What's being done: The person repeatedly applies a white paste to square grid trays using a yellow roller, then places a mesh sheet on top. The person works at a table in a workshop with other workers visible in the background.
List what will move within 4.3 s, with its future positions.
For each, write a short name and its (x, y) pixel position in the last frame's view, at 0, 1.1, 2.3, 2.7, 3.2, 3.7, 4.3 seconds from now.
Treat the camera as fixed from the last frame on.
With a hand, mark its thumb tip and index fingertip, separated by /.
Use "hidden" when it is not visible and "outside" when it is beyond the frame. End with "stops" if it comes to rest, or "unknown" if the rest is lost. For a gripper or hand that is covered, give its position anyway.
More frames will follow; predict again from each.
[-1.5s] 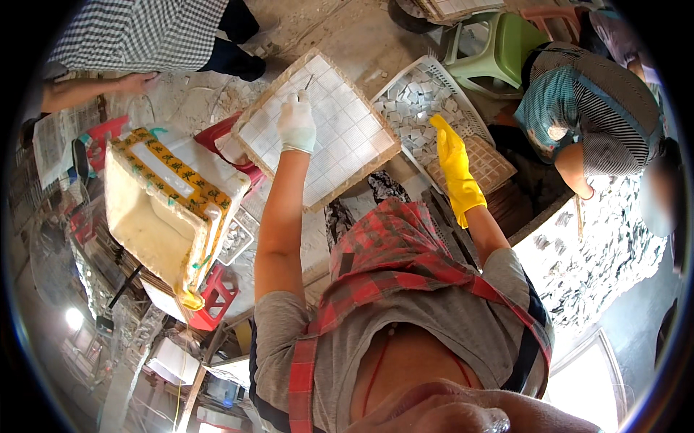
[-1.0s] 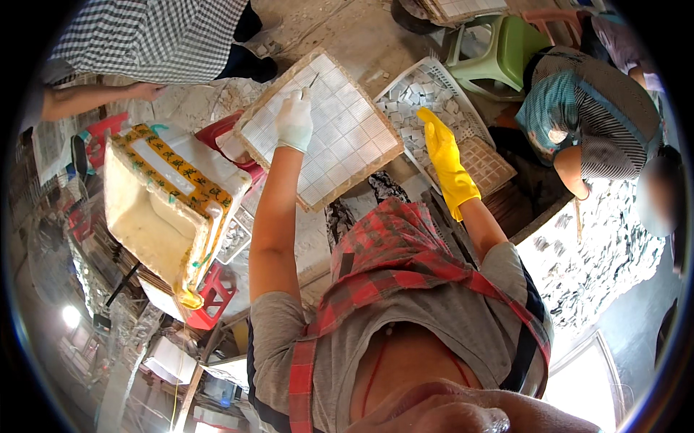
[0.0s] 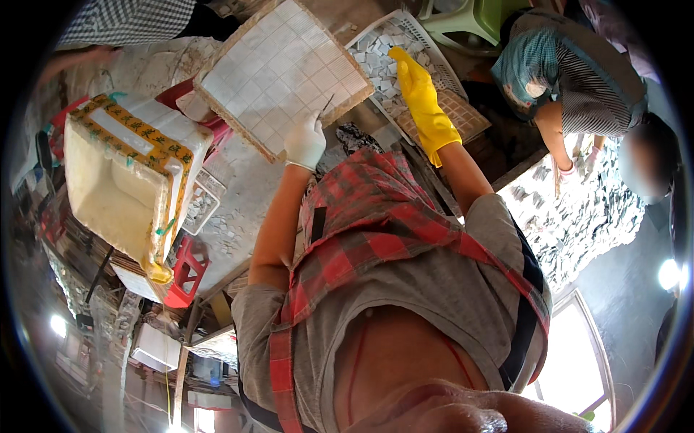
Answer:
thin metal pick tool: (325, 106) (272, 184) (256, 200) (209, 192) (119, 151) (138, 170) (103, 248)
white mesh sheet: hidden hidden hidden hidden (154, 148) (154, 148) (134, 164)
left hand: (319, 123)/(320, 112) (277, 195)/(273, 185) (260, 211)/(258, 202) (215, 209)/(208, 198) (120, 161)/(121, 155) (137, 181)/(140, 174) (104, 247)/(98, 241)
right hand: (401, 64)/(396, 53) (243, 70)/(234, 61) (244, 142)/(228, 133) (357, 27)/(361, 10) (280, 76)/(255, 59) (137, 188)/(105, 168) (119, 165)/(123, 157)

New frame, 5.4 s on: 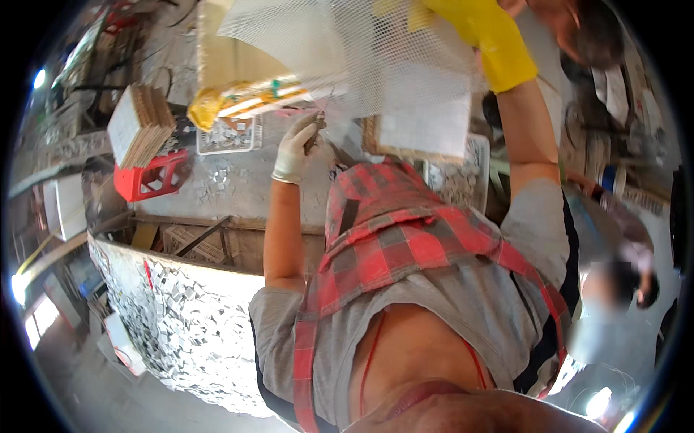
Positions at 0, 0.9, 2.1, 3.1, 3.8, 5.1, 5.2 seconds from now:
thin metal pick tool: (323, 110) (377, 186) (372, 129) (373, 138) (373, 138) (334, 152) (333, 153)
white mesh sheet: (347, 52) (437, 143) (424, 105) (422, 106) (423, 97) stops
left hand: (310, 126)/(317, 115) (375, 184)/(382, 179) (364, 134)/(366, 129) (366, 147)/(367, 140) (362, 150)/(368, 140) (327, 160)/(330, 152) (326, 160)/(329, 152)
right hand: outside (490, 130)/(476, 123) (460, 98)/(450, 96) (455, 100)/(446, 99) (453, 81)/(456, 78) (451, 104)/(461, 92) (448, 113)/(458, 99)

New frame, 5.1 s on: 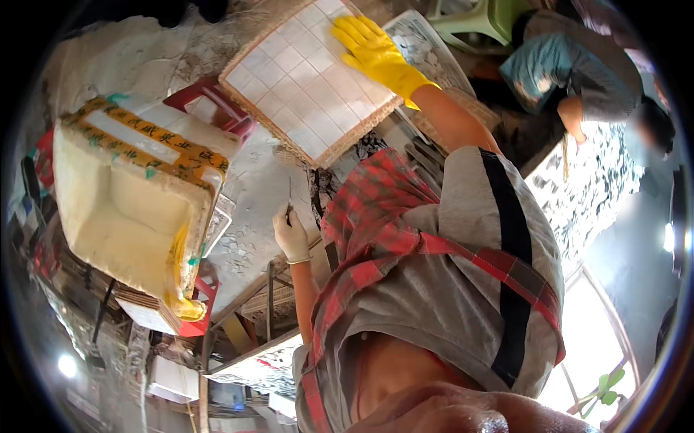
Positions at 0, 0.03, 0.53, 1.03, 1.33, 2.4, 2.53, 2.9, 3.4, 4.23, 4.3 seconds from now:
thin metal pick tool: (290, 199) (290, 200) (286, 208) (138, 251) (127, 177) (116, 219) (105, 272) (155, 316) (190, 302) (313, 198) (323, 187)
white mesh sheet: hidden hidden hidden hidden (161, 183) (144, 185) (132, 195) (144, 179) (131, 179) (345, 139) (355, 126)
left hand: (293, 213)/(287, 203) (292, 213)/(286, 203) (287, 221)/(278, 209) (161, 268)/(143, 255) (128, 185)/(127, 180) (124, 235)/(121, 227) (116, 281)/(107, 275) (165, 324)/(154, 319) (203, 313)/(192, 307) (306, 220)/(303, 196) (319, 209)/(317, 186)
right hand: (350, 39)/(347, 15) (356, 52)/(352, 27) (258, 134)/(245, 114) (413, 29)/(421, 11) (355, 59)/(340, 30) (142, 170)/(139, 144) (127, 188)/(128, 158) (139, 164)/(142, 144) (111, 161)/(107, 150) outside (397, 10)/(370, 7)

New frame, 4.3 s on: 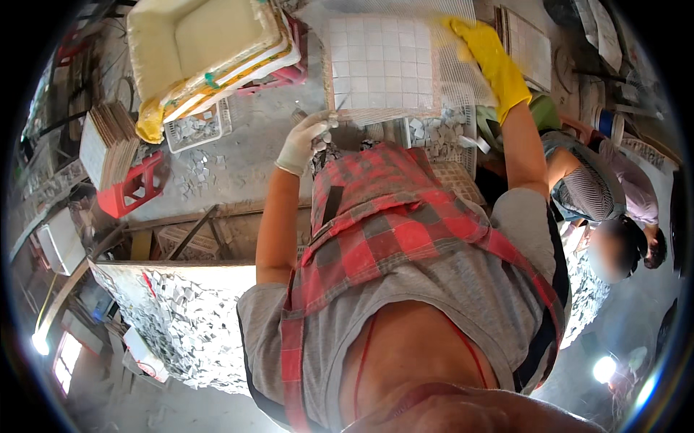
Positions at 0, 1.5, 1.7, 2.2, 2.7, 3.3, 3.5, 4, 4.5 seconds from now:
thin metal pick tool: (335, 113) (330, 106) (334, 107) (331, 110) (329, 111) (314, 124) (311, 123) (306, 120) (268, 123)
white mesh sheet: (396, 67) (381, 62) (381, 64) (382, 57) stops
left hand: (322, 123)/(330, 112) (321, 117)/(322, 108) (326, 123)/(329, 113) (324, 122)/(326, 113) (320, 123)/(323, 114) (309, 131)/(312, 121) (305, 133)/(309, 122) (296, 130)/(300, 120) (267, 136)/(264, 127)
right hand: (459, 26)/(446, 22) (414, 52)/(406, 53) (412, 55)/(407, 54) (419, 41)/(427, 48) (373, 46)/(368, 33) (386, 9)/(398, 3) (313, 31)/(314, 19) (406, 75)/(418, 59) (308, 97)/(305, 76)

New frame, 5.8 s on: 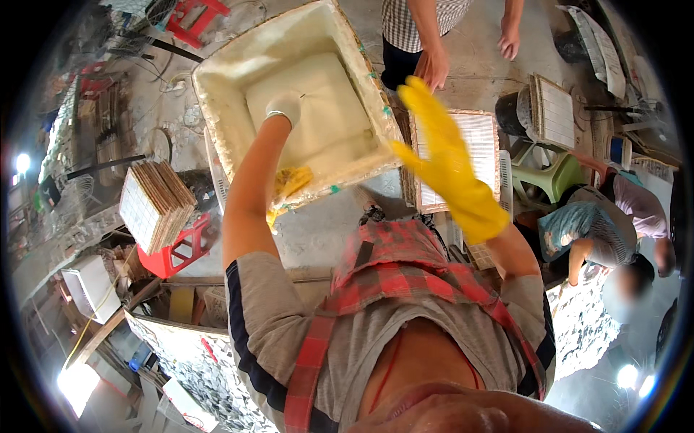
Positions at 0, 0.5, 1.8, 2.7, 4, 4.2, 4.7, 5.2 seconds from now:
thin metal pick tool: (300, 97) (287, 118) (359, 231) (410, 260) (399, 263) stops
white mesh sheet: (309, 106) (304, 109) (388, 174) (462, 220) (454, 218) (457, 217) (452, 217) (450, 220)
left hand: (292, 105)/(292, 104) (279, 125)/(280, 126) (354, 233)/(352, 217) (408, 263)/(410, 253) (398, 266)/(400, 254) (399, 265)/(400, 253) (397, 268)/(398, 257) (395, 272)/(397, 260)
right hand: (401, 141)/(406, 97) (315, 123)/(332, 112) (513, 187)/(480, 159) (506, 199)/(496, 190) (492, 204)/(477, 185) (492, 201)/(481, 188) (480, 196)/(470, 189) (475, 193)/(465, 190)

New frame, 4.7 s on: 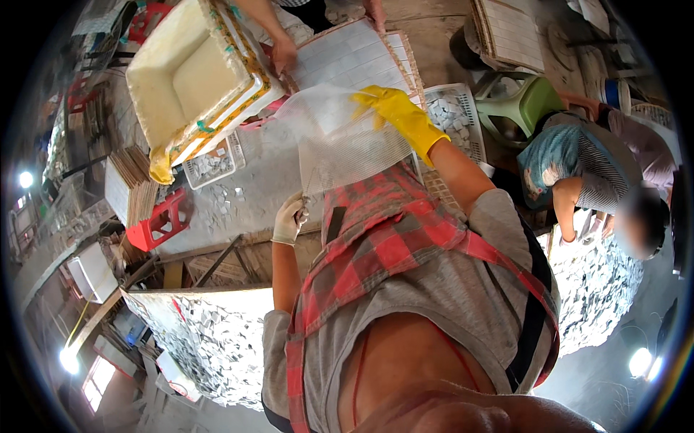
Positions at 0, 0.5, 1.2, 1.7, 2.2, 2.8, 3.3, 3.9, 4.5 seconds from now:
thin metal pick tool: (303, 201) (306, 203) (307, 150) (314, 133) (327, 132) (329, 136) (329, 135) (325, 140) (316, 147)
white mesh sheet: (345, 136) (343, 140) (358, 91) (361, 83) (364, 88) (360, 87) (365, 74) stops
left hand: (299, 202)/(305, 192) (299, 207)/(306, 196) (304, 150)/(308, 147) (306, 138)/(310, 133) (318, 143)/(323, 138) (324, 151)/(323, 141) (322, 151)/(323, 140) (318, 152)/(320, 141) (312, 157)/(312, 147)
right hand: (366, 104)/(355, 100) (360, 102)/(354, 103) (399, 73)/(388, 73) (398, 64)/(389, 65) (396, 69)/(393, 68) (394, 73)/(389, 66) (399, 59)/(405, 67) (353, 73)/(343, 61) (306, 79)/(303, 60)

